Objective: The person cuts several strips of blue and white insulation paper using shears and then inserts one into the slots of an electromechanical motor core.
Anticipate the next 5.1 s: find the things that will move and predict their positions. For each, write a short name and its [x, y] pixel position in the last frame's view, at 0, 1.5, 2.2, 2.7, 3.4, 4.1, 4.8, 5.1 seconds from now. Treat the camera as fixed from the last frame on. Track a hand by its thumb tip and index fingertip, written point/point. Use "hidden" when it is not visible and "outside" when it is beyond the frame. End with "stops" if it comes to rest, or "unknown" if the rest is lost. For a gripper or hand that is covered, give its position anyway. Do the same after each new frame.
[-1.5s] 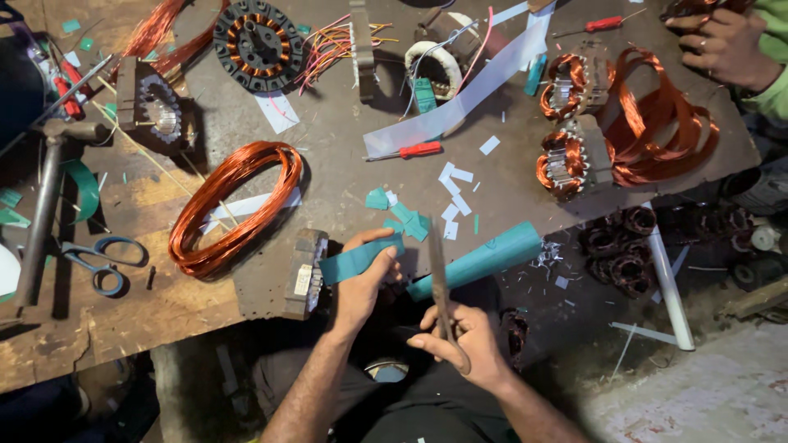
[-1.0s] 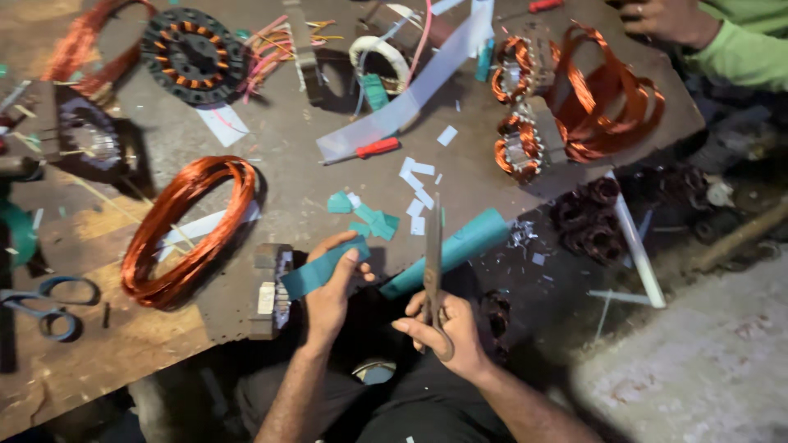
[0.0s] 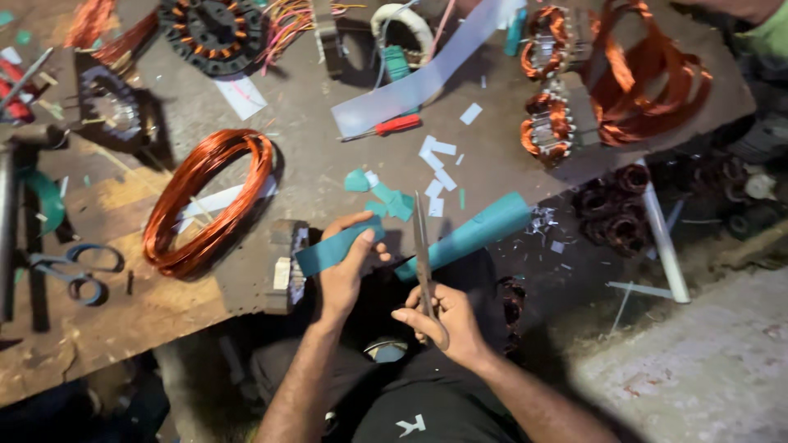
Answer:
large metal shears: [424, 271] [432, 269] [456, 247] [467, 241] [502, 200] [430, 132] [465, 244] [439, 278]
teal insulation paper strip: [339, 246] [292, 178] stops
long white insulation paper strip: [431, 76] [418, 74] [423, 150] [412, 205] [412, 227] [354, 218] [311, 170] [312, 173]
left hand: [368, 234]/[367, 216] [369, 117]/[348, 90] [395, 253]/[384, 231] [406, 312]/[398, 286] [404, 322]/[403, 312] [388, 300]/[391, 272] [380, 260]/[356, 220] [380, 276]/[357, 239]
right hand: [399, 314]/[410, 308] [406, 311]/[413, 308] [426, 283]/[428, 270] [423, 265]/[432, 246] [442, 232]/[457, 208] [395, 181]/[408, 159] [428, 279]/[432, 260] [418, 324]/[422, 320]

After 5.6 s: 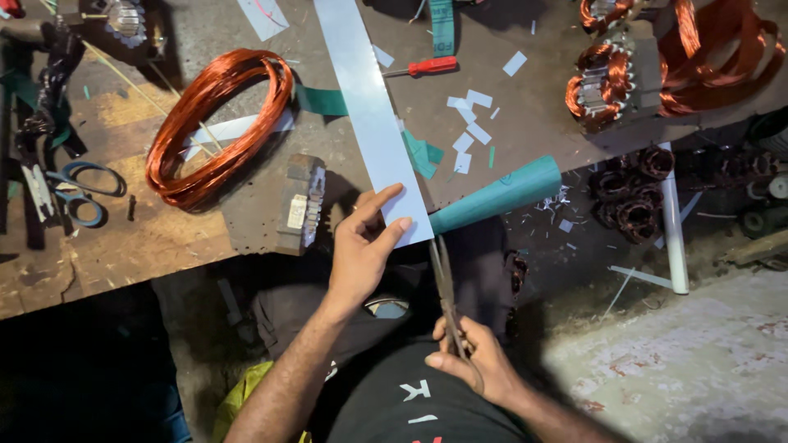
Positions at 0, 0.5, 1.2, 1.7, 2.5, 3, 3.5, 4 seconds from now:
large metal shears: [447, 299] [434, 298] [435, 297] [434, 298] [433, 285] stops
long white insulation paper strip: [371, 108] [374, 117] [378, 126] [376, 127] [380, 129] [381, 134] [378, 139] [385, 150]
left hand: [409, 225]/[402, 188] [412, 238]/[404, 193] [414, 240]/[407, 195] [413, 240]/[403, 196] [419, 250]/[408, 203] [419, 242]/[408, 193] [415, 243]/[397, 189] [419, 251]/[406, 200]
right hand: [431, 360]/[439, 340] [416, 347]/[432, 334] [418, 345]/[436, 336] [418, 345]/[439, 339] [416, 334]/[438, 330] [419, 337]/[437, 331] [416, 334]/[437, 328] [415, 329]/[434, 324]

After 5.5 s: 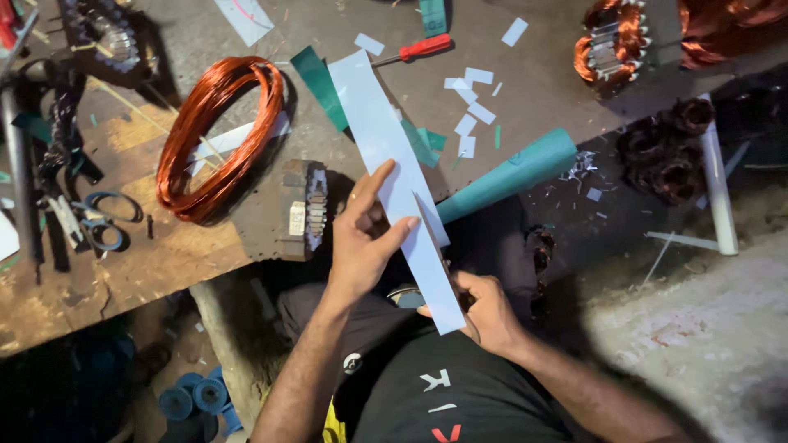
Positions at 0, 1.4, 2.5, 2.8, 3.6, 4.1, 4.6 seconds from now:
large metal shears: [447, 268] [447, 262] [449, 254] [448, 254] [448, 245] [448, 245] [532, 257]
long white insulation paper strip: [400, 194] [416, 229] [429, 261] [429, 261] [438, 281] [435, 282] [450, 259]
left hand: [415, 223]/[392, 165] [424, 239]/[402, 175] [428, 240]/[404, 171] [428, 244]/[406, 175] [440, 274]/[416, 190] [437, 270]/[398, 185] [422, 239]/[420, 234]
right hand: [424, 312]/[436, 299] [424, 303]/[435, 290] [427, 300]/[434, 280] [427, 302]/[435, 287] [431, 292]/[437, 278] [430, 296]/[434, 278] [438, 285]/[480, 244]

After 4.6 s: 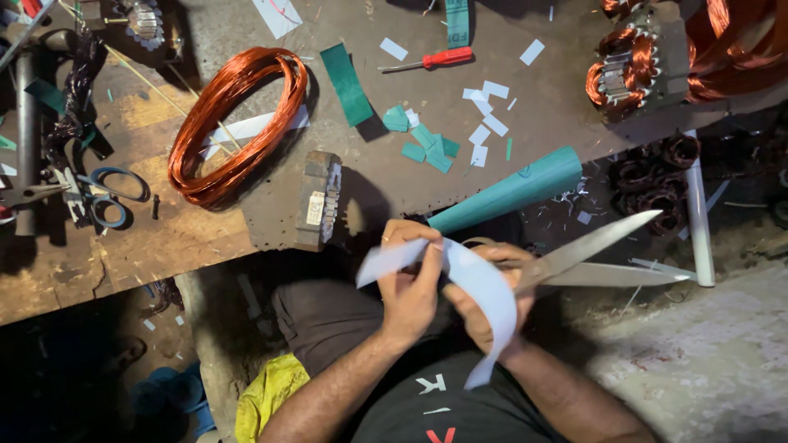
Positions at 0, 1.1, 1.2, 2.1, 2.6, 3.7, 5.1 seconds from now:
large metal shears: [542, 268] [491, 178] [471, 226] [447, 296] [444, 294] [447, 283] [449, 280]
long white insulation paper strip: [462, 265] [384, 129] [385, 133] [382, 129] [379, 130] [394, 144] [403, 174]
left hand: [435, 243]/[434, 238] [420, 248]/[414, 215] [421, 244]/[415, 209] [422, 237]/[411, 189] [422, 236]/[409, 188] [433, 261]/[420, 210] [432, 260]/[418, 202]
right hand: [448, 289]/[492, 252] [442, 223]/[450, 205] [444, 274]/[452, 277] [428, 343]/[443, 330] [428, 340]/[448, 336] [427, 325]/[448, 320] [427, 320]/[436, 308]

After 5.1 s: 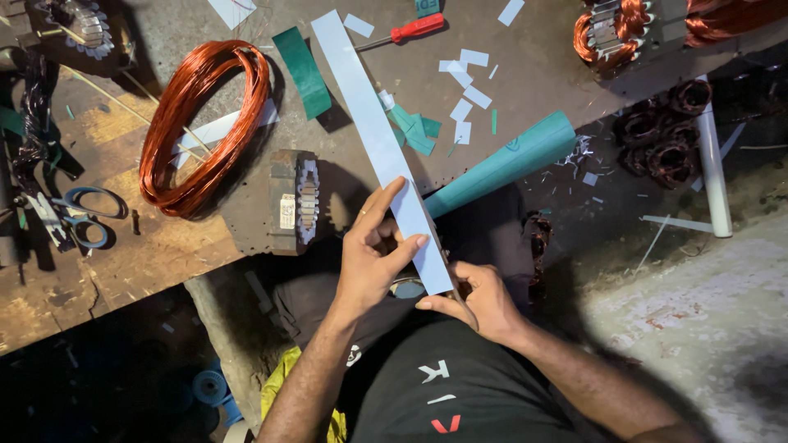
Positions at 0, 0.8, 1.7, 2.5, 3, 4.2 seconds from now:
large metal shears: [445, 258] [444, 253] [446, 252] [447, 250] [451, 246] [451, 239]
long white insulation paper strip: [383, 154] [393, 177] [405, 190] [414, 210] [423, 222] [432, 241]
left hand: [422, 242]/[402, 182] [420, 227]/[398, 165] [432, 254]/[410, 182] [425, 239]/[405, 178] [433, 253]/[413, 182] [431, 241]/[413, 174]
right hand: [424, 302]/[434, 288] [426, 302]/[438, 287] [432, 296]/[436, 278] [428, 294]/[432, 267] [433, 287]/[435, 268] [429, 287]/[434, 269]

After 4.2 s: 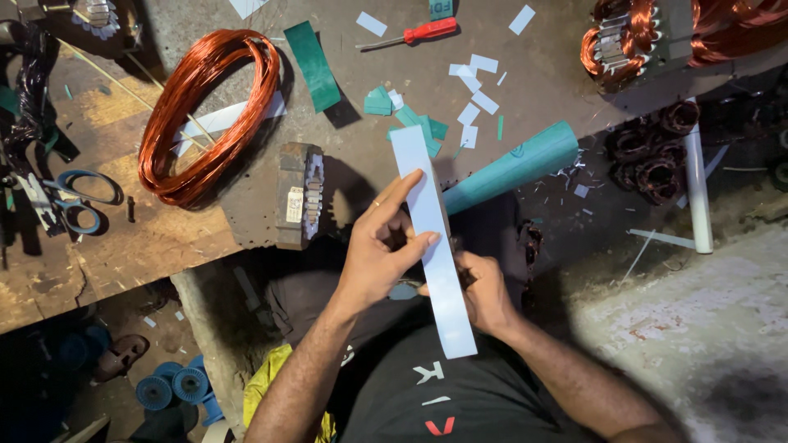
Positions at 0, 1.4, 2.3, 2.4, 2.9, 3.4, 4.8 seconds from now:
large metal shears: [451, 242] [458, 233] [448, 224] [447, 222] [442, 223] [440, 225] [441, 283]
long white insulation paper strip: [435, 244] [319, 91] [256, 79] [262, 76] [269, 67] [269, 73] [358, 121]
left hand: [434, 243]/[419, 176] [323, 159]/[342, 134] [287, 164]/[282, 111] [290, 164]/[289, 113] [304, 163]/[299, 110] [307, 161]/[294, 99] [410, 230]/[391, 176]
right hand: [427, 290]/[432, 272] [425, 284]/[439, 280] [425, 276]/[432, 265] [425, 275]/[432, 265] [420, 271]/[429, 263] [419, 272]/[428, 264] [428, 335]/[440, 316]

